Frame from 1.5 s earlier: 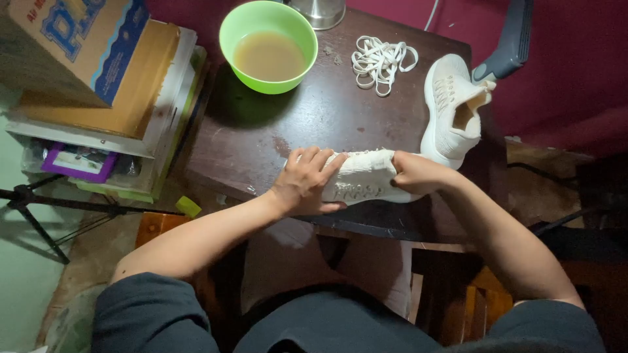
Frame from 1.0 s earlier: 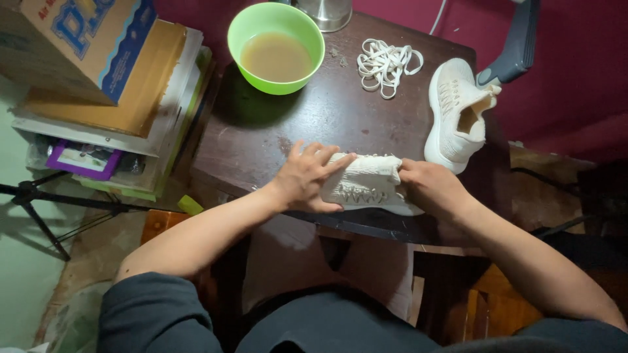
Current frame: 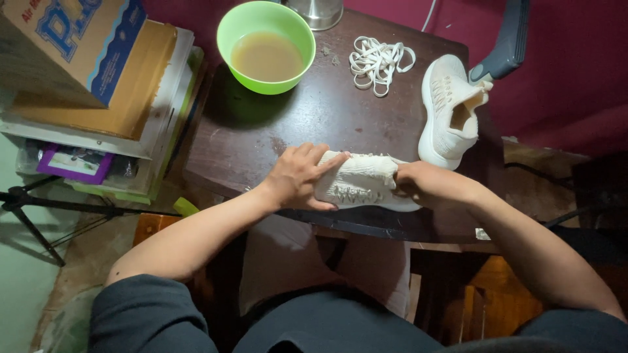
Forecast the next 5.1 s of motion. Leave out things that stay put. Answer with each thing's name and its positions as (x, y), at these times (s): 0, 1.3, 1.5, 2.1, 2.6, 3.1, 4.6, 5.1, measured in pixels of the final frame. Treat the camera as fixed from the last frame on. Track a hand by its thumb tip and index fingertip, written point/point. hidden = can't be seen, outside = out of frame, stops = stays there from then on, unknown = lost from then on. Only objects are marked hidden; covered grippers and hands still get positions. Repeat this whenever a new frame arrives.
yellow toothbrush: hidden (423, 163) (426, 163) (429, 165) (436, 185) (426, 164) (423, 162) (429, 157)
right hand: (402, 191)/(392, 192) (456, 173)/(426, 158) (457, 170)/(432, 161) (453, 177)/(435, 165) (469, 196)/(437, 185) (445, 167)/(444, 165) (432, 145)/(433, 162) (442, 137)/(443, 153)

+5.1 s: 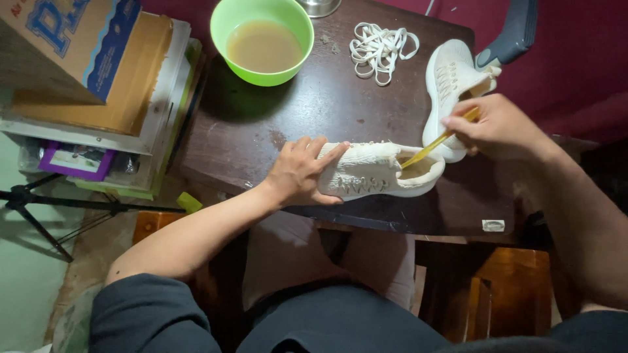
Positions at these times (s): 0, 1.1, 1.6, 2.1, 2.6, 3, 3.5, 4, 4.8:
white knit sneaker: (363, 171) (374, 176) (377, 183) (380, 183) (380, 183) (382, 183) (380, 186) (381, 188) (385, 183)
yellow toothbrush: (432, 146) (427, 185) (423, 201) (423, 208) (424, 213) (426, 202) (430, 206) (435, 213) (458, 208)
left hand: (341, 203)/(346, 144) (344, 204)/(361, 162) (346, 206)/(366, 172) (347, 209)/(365, 172) (346, 209)/(365, 174) (355, 209)/(367, 174) (350, 206)/(368, 179) (350, 207)/(371, 183) (355, 185)/(374, 181)
right hand: (445, 125)/(446, 141) (438, 170)/(422, 183) (431, 198)/(417, 197) (427, 200)/(411, 203) (432, 202)/(412, 201) (432, 211)/(424, 199) (454, 206)/(435, 203) (465, 219)/(446, 214) (504, 211)/(489, 210)

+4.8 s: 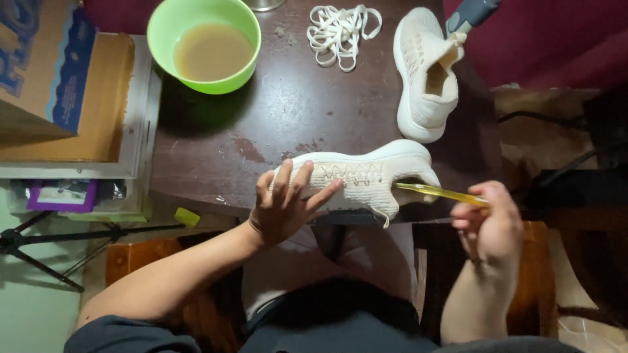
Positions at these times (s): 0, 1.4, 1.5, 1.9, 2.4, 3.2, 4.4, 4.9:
yellow toothbrush: (442, 193) (452, 190) (472, 188) (473, 192) (479, 191) (435, 177) (432, 189) (412, 190)
left hand: (326, 187)/(341, 181) (335, 212)/(334, 174) (336, 204)/(336, 175) (337, 208)/(334, 175) (338, 203)/(337, 177) (324, 205)/(335, 174) (326, 200)/(335, 174) (326, 191)/(333, 178)
right hand: (489, 190)/(473, 191) (482, 198)/(481, 198) (527, 194)/(517, 202) (523, 204)/(522, 210) (542, 197)/(538, 207) (482, 173)/(471, 171) (471, 180)/(455, 177) (430, 183)/(418, 180)

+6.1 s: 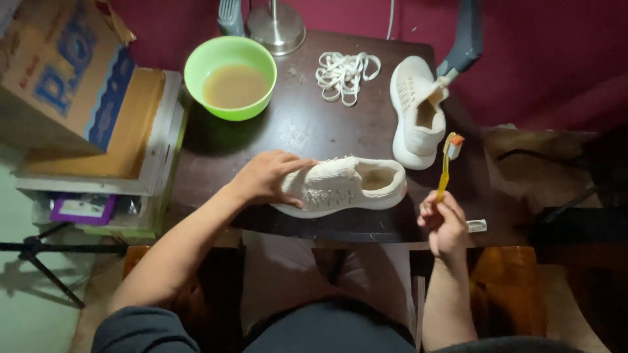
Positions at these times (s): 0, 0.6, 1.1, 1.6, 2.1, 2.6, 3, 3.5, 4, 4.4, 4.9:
white knit sneaker: (336, 186) (335, 193) (338, 181) (334, 176) (328, 164) (322, 165) (318, 165) (317, 165) (311, 169) (310, 172) (310, 166)
yellow toothbrush: (446, 171) (408, 140) (362, 198) (399, 191) (337, 191) (358, 160) (362, 137) (346, 152) (318, 97) (262, 63) (424, 175)
left hand: (301, 208)/(316, 162) (338, 187)/(347, 167) (321, 170)/(345, 164) (322, 175)/(335, 178) (301, 166)/(314, 171) (300, 165)/(311, 172) (301, 167)/(307, 175) (307, 160)/(309, 164) (312, 161)/(320, 158) (299, 167)/(303, 152) (295, 214)/(274, 208)
right hand: (438, 204)/(428, 197) (386, 178)/(401, 179) (385, 212)/(370, 231) (402, 225)/(400, 211) (356, 224)/(348, 199) (381, 192)/(369, 171) (383, 167)/(369, 146) (374, 180)/(357, 160) (349, 140)/(331, 108) (299, 84)/(272, 59) (435, 204)/(431, 181)

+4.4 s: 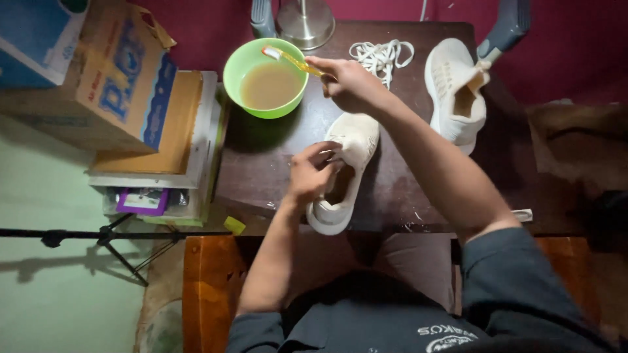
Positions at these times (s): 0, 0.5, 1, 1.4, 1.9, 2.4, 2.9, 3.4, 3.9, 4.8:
white knit sneaker: (346, 167) (346, 160) (344, 163) (347, 166) (332, 168) (332, 179) (336, 180) (332, 176) (335, 181) (338, 176)
yellow toothbrush: (298, 64) (463, 166) (447, 171) (360, 221) (434, 134) (394, 156) (354, 179) (399, 136) (368, 193) (387, 177)
left hand: (336, 162)/(339, 148) (333, 207)/(312, 201) (334, 209)/(321, 206) (336, 212)/(324, 209) (325, 214)/(313, 212) (321, 220)/(309, 217) (318, 222)/(308, 222) (311, 222)/(302, 223) (313, 228)/(304, 228) (315, 229)/(305, 230)
right hand: (334, 82)/(308, 59) (474, 195)/(471, 171) (463, 205)/(460, 181) (410, 231)/(390, 218) (444, 167)/(434, 154) (410, 171)/(396, 155) (400, 177)/(384, 172) (416, 177)/(406, 165) (391, 211)/(377, 199) (408, 215)/(400, 200)

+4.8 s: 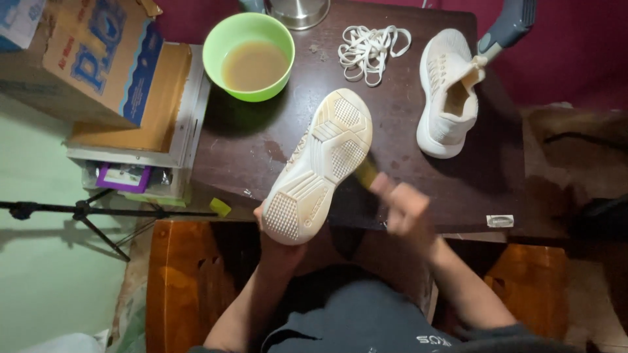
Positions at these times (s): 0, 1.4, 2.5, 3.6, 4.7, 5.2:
white knit sneaker: (318, 167) (330, 165) (327, 168) (329, 170) (324, 173) (318, 181)
yellow toothbrush: (365, 173) (426, 160) (375, 147) (386, 134) (386, 129) (274, 40)
left hand: (290, 220)/(281, 220) (327, 232)/(294, 228) (356, 210)/(326, 201) (374, 247)/(333, 207) (358, 258)/(326, 223) (343, 257)/(317, 227)
right hand: (383, 213)/(376, 197) (440, 198)/(440, 179) (416, 183)/(390, 155) (421, 188)/(396, 152) (411, 168)/(397, 142) (308, 55)/(287, 41)

